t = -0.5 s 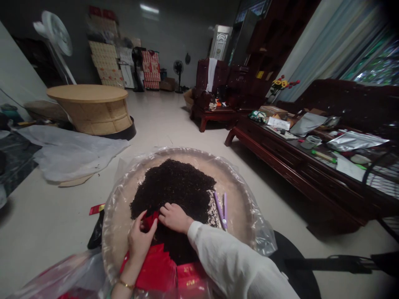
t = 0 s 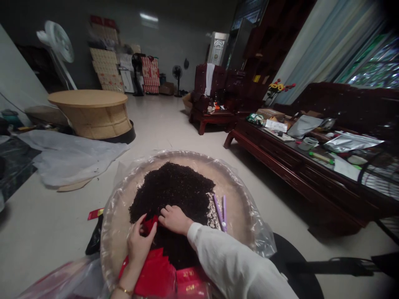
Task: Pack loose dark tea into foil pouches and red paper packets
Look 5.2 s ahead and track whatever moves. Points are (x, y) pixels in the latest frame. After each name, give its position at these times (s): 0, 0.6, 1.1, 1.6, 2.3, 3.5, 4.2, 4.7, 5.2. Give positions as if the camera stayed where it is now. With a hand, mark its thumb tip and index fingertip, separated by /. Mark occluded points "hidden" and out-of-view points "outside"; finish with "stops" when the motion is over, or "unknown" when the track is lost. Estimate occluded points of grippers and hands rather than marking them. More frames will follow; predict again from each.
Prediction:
red tea packet with gold label: (149, 225) (151, 226) (154, 228) (157, 226) (154, 226) (158, 225) (159, 226) (168, 226) (172, 234)
handful of loose dark tea: hidden (190, 199) (189, 201) (167, 209) hidden hidden hidden hidden hidden
left hand: (154, 222)/(145, 215) (156, 224)/(147, 215) (158, 225)/(150, 215) (160, 227)/(154, 215) (158, 227)/(151, 215) (158, 229)/(154, 215) (161, 228)/(155, 217) (169, 234)/(166, 225) (172, 244)/(173, 236)
right hand: (159, 223)/(162, 220) (192, 184)/(186, 192) (195, 189)/(186, 187) (180, 190)/(164, 193) (156, 226)/(156, 219) (163, 226)/(160, 226) (159, 227)/(160, 232) (171, 211)/(170, 210) (165, 211)/(175, 215)

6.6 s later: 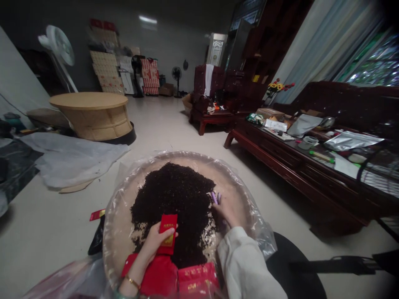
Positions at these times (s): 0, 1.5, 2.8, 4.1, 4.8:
red tea packet with gold label: (167, 234) (170, 241) (167, 240) (168, 239) (169, 247)
purple handheld heat sealer: (216, 201) (179, 221) (182, 216) (219, 204) (220, 216)
left hand: (175, 228)/(174, 223) (177, 232)/(177, 229) (168, 218)/(177, 232) (168, 219)/(177, 234) (171, 223)/(180, 235)
right hand: (214, 204)/(215, 195) (178, 223)/(170, 217) (180, 221)/(176, 211) (219, 198)/(222, 193) (169, 217)/(176, 224)

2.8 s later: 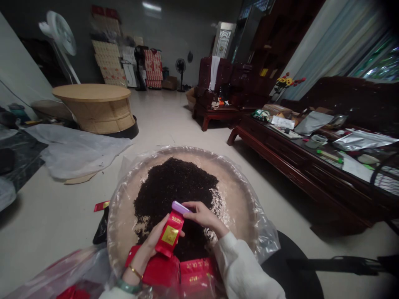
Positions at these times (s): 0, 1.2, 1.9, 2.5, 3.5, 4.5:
red tea packet with gold label: (170, 234) (171, 233) (172, 241) (186, 224) hidden hidden
purple handheld heat sealer: (185, 211) (222, 200) (223, 212) stops
left hand: (171, 212)/(180, 226) (171, 213)/(179, 228) (174, 217)/(183, 230) (173, 216)/(179, 231) (164, 214)/(166, 213) (181, 212)/(182, 198)
right hand: (183, 215)/(179, 206) (223, 194)/(225, 190) (172, 211)/(179, 219) (195, 207)/(201, 216) (151, 252)/(144, 248) (189, 218)/(187, 196)

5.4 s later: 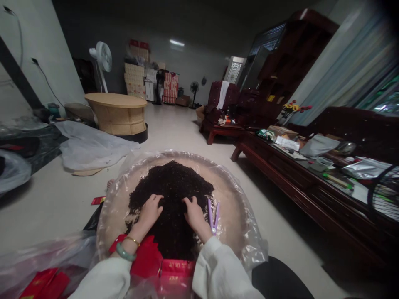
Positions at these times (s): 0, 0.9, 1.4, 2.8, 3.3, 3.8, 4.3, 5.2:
red tea packet with gold label: hidden hidden hidden (140, 248) (140, 248) (139, 247) (148, 237) (164, 220)
left hand: (159, 206)/(164, 198) (169, 211)/(172, 199) (171, 214)/(173, 195) (139, 255)/(146, 239) (137, 251)/(146, 238) (135, 252)/(144, 241) unknown
right hand: (189, 214)/(182, 202) (178, 218)/(177, 199) (176, 220)/(177, 197) (184, 209)/(180, 207) (181, 213)/(177, 211) (180, 216)/(175, 214) (177, 216)/(172, 214) (174, 210)/(169, 200)

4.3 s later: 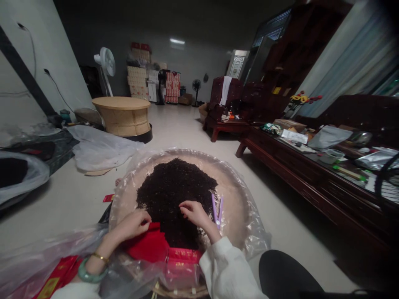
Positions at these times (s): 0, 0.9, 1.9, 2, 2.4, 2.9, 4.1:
red tea packet with gold label: (155, 228) (169, 212) (173, 202) (171, 202) (170, 206) (175, 205) (143, 195)
right hand: (181, 209)/(176, 207) (178, 203)/(173, 194) (178, 202)/(175, 200) (175, 204)/(172, 200) (177, 202)/(166, 202) (180, 198)/(168, 201) (159, 214)/(166, 190)

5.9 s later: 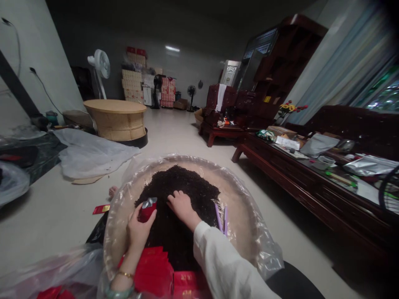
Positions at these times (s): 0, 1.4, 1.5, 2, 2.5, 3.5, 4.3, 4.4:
red tea packet with gold label: (147, 211) (150, 212) (151, 212) (151, 213) (154, 221) (152, 216) stops
left hand: (154, 209)/(144, 203) (155, 211)/(148, 204) (155, 211)/(148, 205) (155, 212)/(147, 206) (158, 221)/(152, 209) (156, 214)/(151, 206) stops
right hand: (168, 203)/(170, 201) (162, 207)/(163, 203) (163, 207)/(165, 205) (181, 172)/(182, 172) (165, 170)/(171, 168) (180, 215)/(175, 207) (176, 205)/(183, 185) (171, 201)/(179, 183)

